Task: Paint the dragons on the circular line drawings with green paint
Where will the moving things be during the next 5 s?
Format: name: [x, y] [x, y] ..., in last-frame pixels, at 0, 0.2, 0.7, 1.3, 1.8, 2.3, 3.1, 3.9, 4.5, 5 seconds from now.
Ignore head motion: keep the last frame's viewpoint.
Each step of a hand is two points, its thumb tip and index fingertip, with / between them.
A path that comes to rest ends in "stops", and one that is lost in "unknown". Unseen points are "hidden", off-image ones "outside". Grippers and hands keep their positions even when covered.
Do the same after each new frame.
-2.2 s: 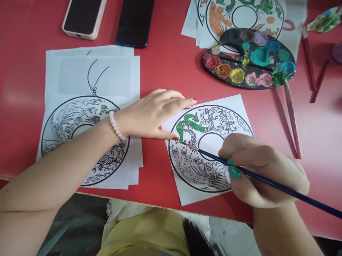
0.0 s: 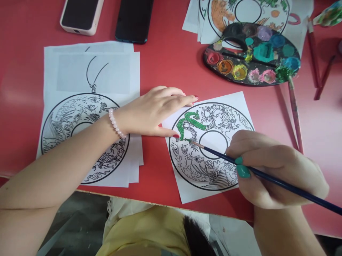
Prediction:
blue-handled paintbrush: [266, 176] [266, 179] [261, 182] [262, 182] [258, 186] [257, 185] [256, 187] [255, 185] stops
left hand: [176, 134]/[200, 101] [177, 129]/[199, 101] [177, 128]/[201, 100] [175, 120]/[200, 100] stops
right hand: [234, 163]/[240, 178] [235, 165]/[242, 182] [228, 165]/[232, 181] [229, 166]/[233, 179] [224, 168]/[231, 181] [226, 168]/[232, 182] [223, 169]/[230, 184] [222, 167]/[229, 183] [224, 167]/[229, 181] [225, 166]/[230, 179]

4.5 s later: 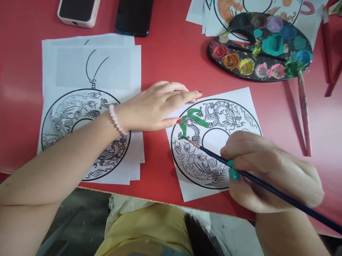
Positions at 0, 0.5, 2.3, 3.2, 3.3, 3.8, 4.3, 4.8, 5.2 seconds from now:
blue-handled paintbrush: [265, 184] [264, 183] [263, 186] [318, 162] [325, 159] outside outside outside outside
left hand: [178, 117]/[204, 97] [179, 117]/[202, 97] [177, 119]/[205, 99] [178, 118]/[202, 99] [178, 118]/[201, 99] [179, 118]/[199, 100] [177, 117]/[201, 100] [178, 118]/[201, 100] [178, 119]/[196, 99]

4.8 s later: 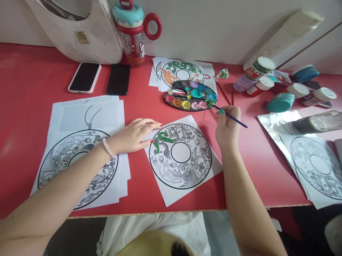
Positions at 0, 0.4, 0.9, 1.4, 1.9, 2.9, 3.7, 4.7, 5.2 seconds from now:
blue-handled paintbrush: [229, 115] [244, 125] [213, 142] [208, 143] [204, 144] [202, 145] [202, 145] [206, 146] [208, 147]
right hand: [221, 112]/[221, 111] [222, 118]/[228, 119] [191, 145]/[195, 144] [185, 145]/[189, 146] [185, 144]/[190, 146] [184, 146]/[188, 147] [188, 146]/[191, 148] [190, 146]/[194, 148] [191, 147]/[194, 148]

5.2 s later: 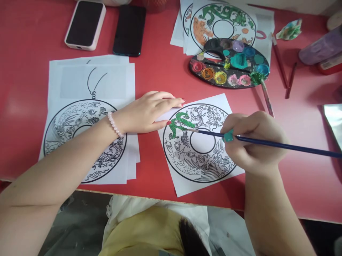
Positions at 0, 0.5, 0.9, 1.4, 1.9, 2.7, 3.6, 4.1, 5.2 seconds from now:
right hand: [225, 137]/[237, 141] [229, 139]/[243, 144] [228, 140]/[242, 144] [227, 142]/[239, 145] [230, 143]/[243, 148] [230, 144]/[243, 151] [232, 142]/[245, 147] [230, 141]/[242, 147] [232, 138]/[244, 143]

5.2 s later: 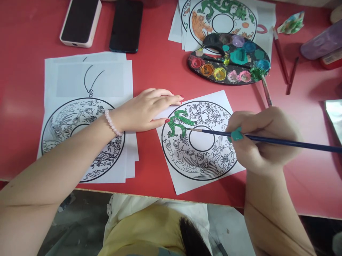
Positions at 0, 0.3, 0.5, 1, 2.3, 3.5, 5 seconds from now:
blue-handled paintbrush: [266, 139] [267, 140] [280, 134] [322, 96] [287, 130] [269, 130] [262, 130]
right hand: [231, 135]/[243, 140] [232, 136]/[244, 141] [243, 124]/[256, 130] [291, 90]/[307, 91] [233, 122]/[244, 128] [225, 122]/[233, 128] [230, 125]/[241, 130]

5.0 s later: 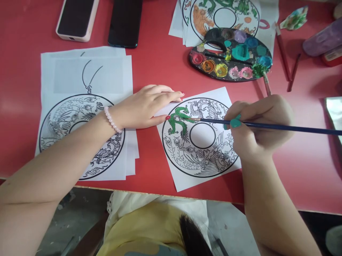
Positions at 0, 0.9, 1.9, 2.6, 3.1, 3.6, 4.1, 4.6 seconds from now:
blue-handled paintbrush: [266, 126] [264, 128] [263, 131] [264, 130] [264, 132] [262, 132] [258, 133] [257, 134]
right hand: [233, 121]/[244, 126] [233, 122]/[244, 126] [225, 126]/[239, 130] [225, 128]/[240, 130] [226, 129]/[241, 131] [222, 129]/[236, 129] [218, 129]/[226, 130] [217, 129]/[228, 135]

